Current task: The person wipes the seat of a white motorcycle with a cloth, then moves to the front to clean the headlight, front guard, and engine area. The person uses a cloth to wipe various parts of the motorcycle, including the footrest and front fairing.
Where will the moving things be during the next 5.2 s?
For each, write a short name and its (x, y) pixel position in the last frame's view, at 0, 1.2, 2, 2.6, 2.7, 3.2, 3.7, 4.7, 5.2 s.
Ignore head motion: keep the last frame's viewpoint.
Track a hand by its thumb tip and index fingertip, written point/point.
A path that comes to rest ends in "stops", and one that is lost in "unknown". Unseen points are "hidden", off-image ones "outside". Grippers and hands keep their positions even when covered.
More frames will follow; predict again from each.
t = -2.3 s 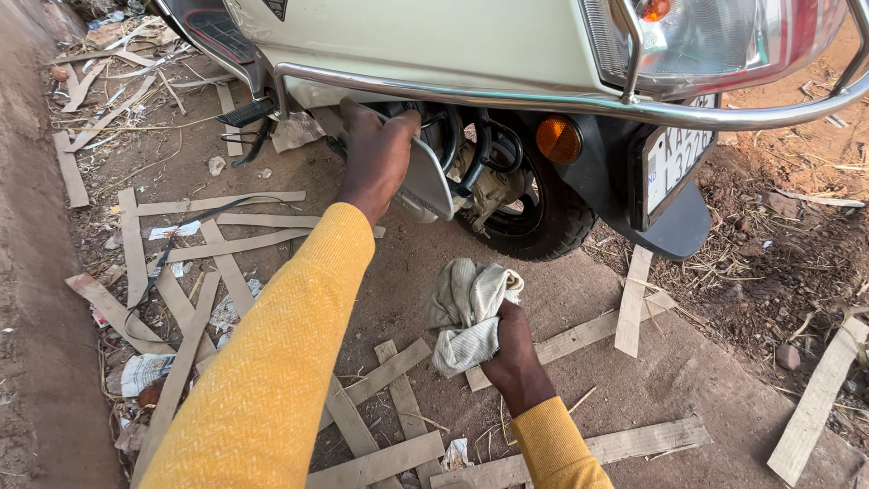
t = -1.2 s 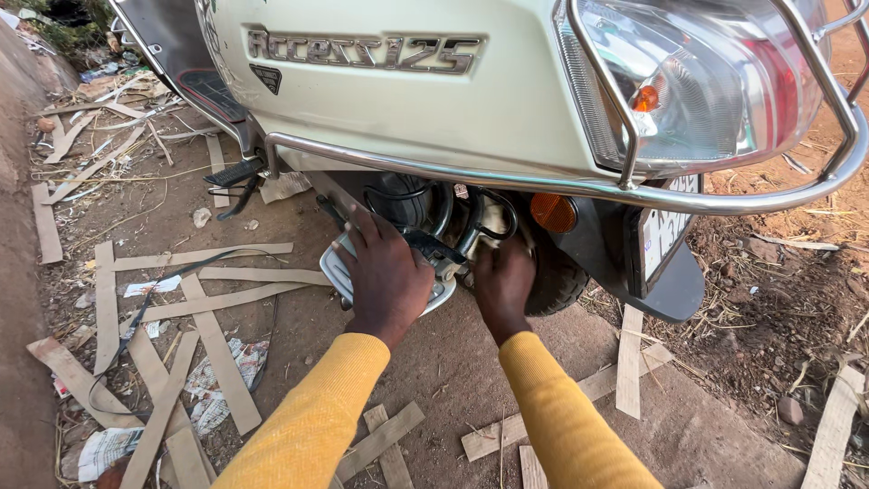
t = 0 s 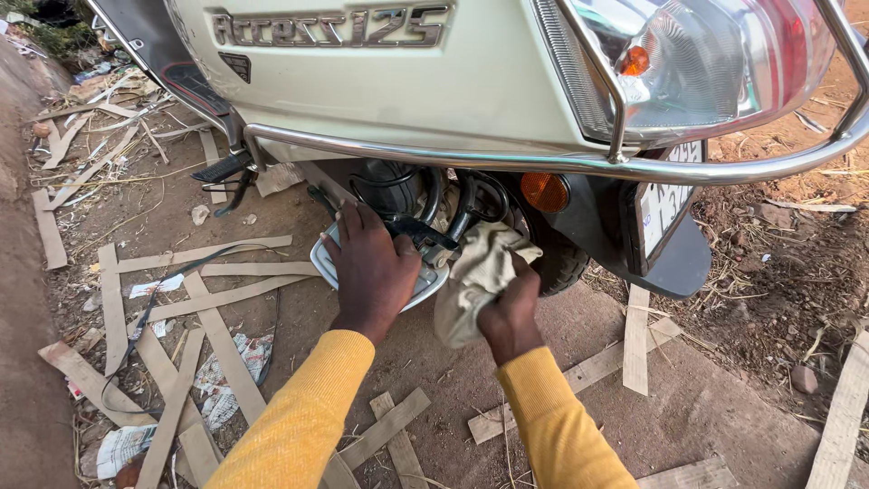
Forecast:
off-white cleaning cloth: (478, 276) (464, 276) (463, 335) (463, 281) (458, 341) (469, 264) (476, 270) (455, 284) (483, 257)
left hand: (401, 243)/(359, 208) (407, 242)/(374, 207) (410, 243)/(387, 211) (412, 241)/(385, 210) (409, 239)/(385, 207) (413, 242)/(391, 212) (407, 243)/(386, 210) (408, 244)/(387, 213) (406, 244)/(357, 189)
right hand: (510, 248)/(491, 236) (457, 287)/(458, 251) (451, 307)/(462, 304) (439, 302)/(453, 291) (454, 316)/(464, 306) (434, 286)/(452, 280) (419, 259)/(428, 251) (461, 272)/(451, 264) (488, 236)/(483, 231)

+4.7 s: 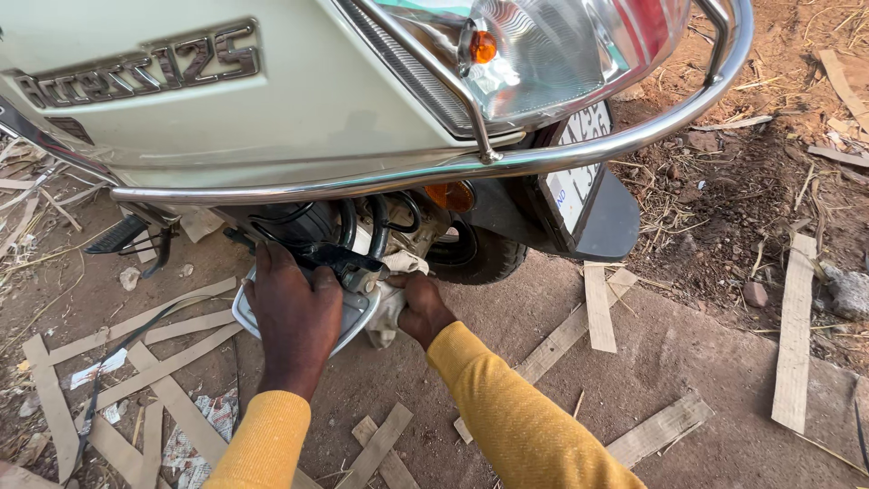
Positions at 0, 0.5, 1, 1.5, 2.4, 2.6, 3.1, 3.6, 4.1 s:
off-white cleaning cloth: (392, 292) (412, 260) (409, 253) (417, 219) (386, 244) (397, 260) (405, 218) (450, 286) (468, 306)
left hand: (322, 271)/(289, 241) (319, 272)/(244, 223) (315, 269)/(237, 220) (318, 272)/(246, 217) (313, 274)/(257, 233) (318, 271)/(254, 230) (315, 276)/(255, 237) (313, 275)/(251, 236) (312, 276)/(273, 240)
right hand: (395, 278)/(384, 273) (413, 238)/(406, 233) (417, 262)/(410, 234) (375, 247)/(365, 214) (403, 250)/(396, 229) (380, 229)/(382, 211) (406, 262)/(395, 222) (469, 275)/(474, 263) (476, 325)/(474, 309)

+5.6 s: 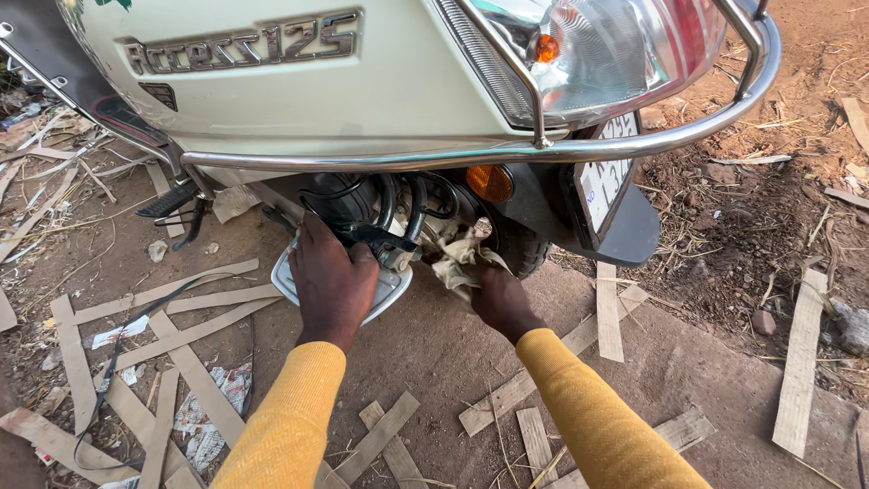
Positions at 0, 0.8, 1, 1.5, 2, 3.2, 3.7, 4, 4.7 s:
off-white cleaning cloth: (464, 258) (441, 243) (406, 226) (368, 200) (403, 205) (340, 205) (393, 221) (337, 218) (327, 242)
silver folding footrest: (341, 278) (330, 277) (320, 271) (322, 274) (318, 267) (316, 275) (341, 279) (331, 299) hidden
left hand: (357, 250)/(322, 216) (371, 245)/(336, 209) (388, 251)/(344, 208) (374, 241)/(328, 206) (360, 243)/(317, 212) (321, 229)/(311, 210) (275, 217)/(300, 228) (250, 229)/(271, 214) (302, 265)/(267, 224)
right hand: (468, 284)/(464, 265) (382, 237)/(388, 184) (333, 227)/(360, 162) (353, 216)/(381, 183) (380, 244)/(393, 162) (353, 242)/(339, 174) (423, 245)/(411, 194) (323, 277)/(309, 226) (316, 243)/(285, 208)

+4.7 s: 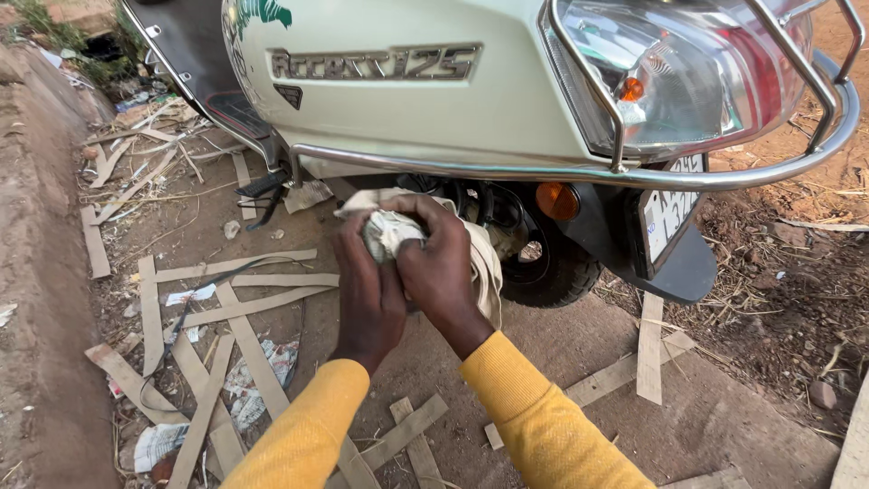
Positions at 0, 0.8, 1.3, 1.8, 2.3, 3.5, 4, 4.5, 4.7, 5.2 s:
off-white cleaning cloth: (414, 238) (386, 246) (339, 225) (362, 235) (345, 215) (339, 249) (352, 217) (371, 227) (383, 224) (377, 206)
left hand: (390, 252)/(371, 212) (358, 242)/(341, 209) (346, 217)/(315, 211) (359, 223)/(365, 231) (341, 204)/(327, 199) (338, 218)/(313, 210) (357, 209)/(339, 190) (384, 217)/(383, 198) (412, 230)/(404, 201) (414, 202)/(392, 187)
right hand: (404, 236)/(386, 202) (398, 249)/(398, 221) (520, 189)/(502, 185) (681, 130)/(662, 116) (676, 132)/(660, 119) (688, 124)/(671, 113) (643, 114)/(635, 106) (642, 121)/(630, 112) (655, 122)/(643, 111) (623, 142)/(615, 131)

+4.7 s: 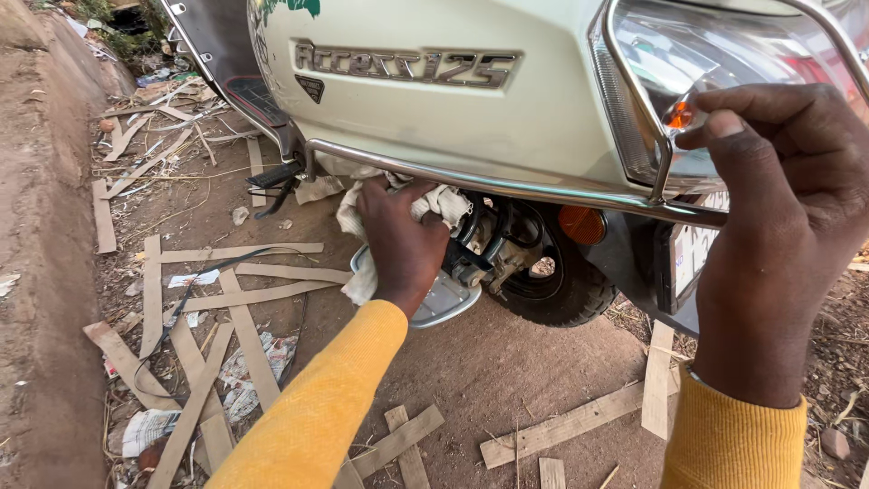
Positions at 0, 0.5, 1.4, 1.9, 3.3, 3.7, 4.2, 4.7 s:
off-white cleaning cloth: (401, 217) (396, 198) (417, 227) (345, 164) (411, 185) (399, 156) (493, 184) (313, 183)
left hand: (431, 225)/(424, 194) (435, 196)/(412, 178) (450, 232)/(446, 215) (353, 119)/(350, 119) (428, 125)/(409, 113) (432, 117)/(423, 111) (532, 161)/(511, 135) (287, 142)/(283, 138)
right hand: (723, 126)/(711, 113) (682, 147)/(673, 134) (600, 182)/(598, 166) (582, 183)/(589, 165) (580, 197)/(588, 178) (570, 200)/(578, 172) (586, 195)/(589, 172) (550, 209)/(568, 179)

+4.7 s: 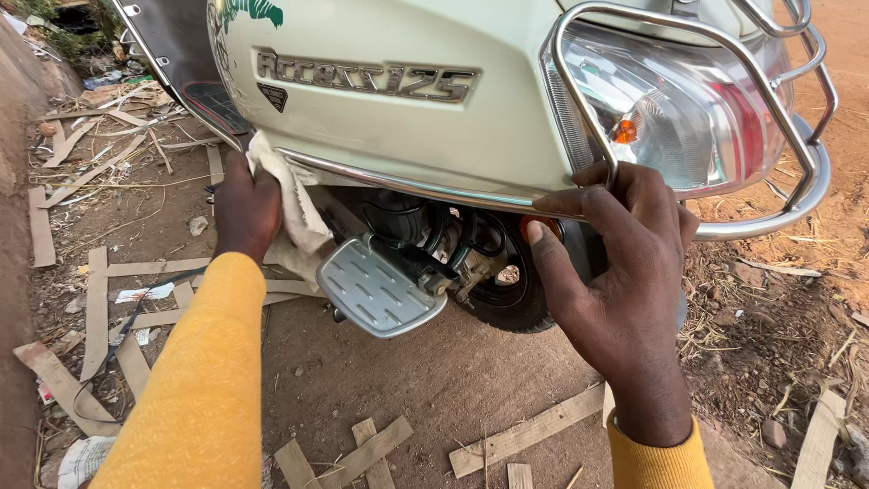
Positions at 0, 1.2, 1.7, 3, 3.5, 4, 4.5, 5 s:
off-white cleaning cloth: (289, 204) (576, 336) (721, 116) (867, 236) outside (855, 285) outside (616, 107)
left hand: (262, 162)/(258, 158) (491, 292)/(498, 293) (604, 274)/(607, 255) (573, 239)/(578, 206) (572, 245)/(576, 204) stops
right hand: (534, 241)/(550, 212) (602, 293)/(611, 261) (775, 184)/(804, 103) (855, 238)/outside outside (853, 182)/(861, 156) (659, 92)/(660, 8) (612, 191)/(613, 146)

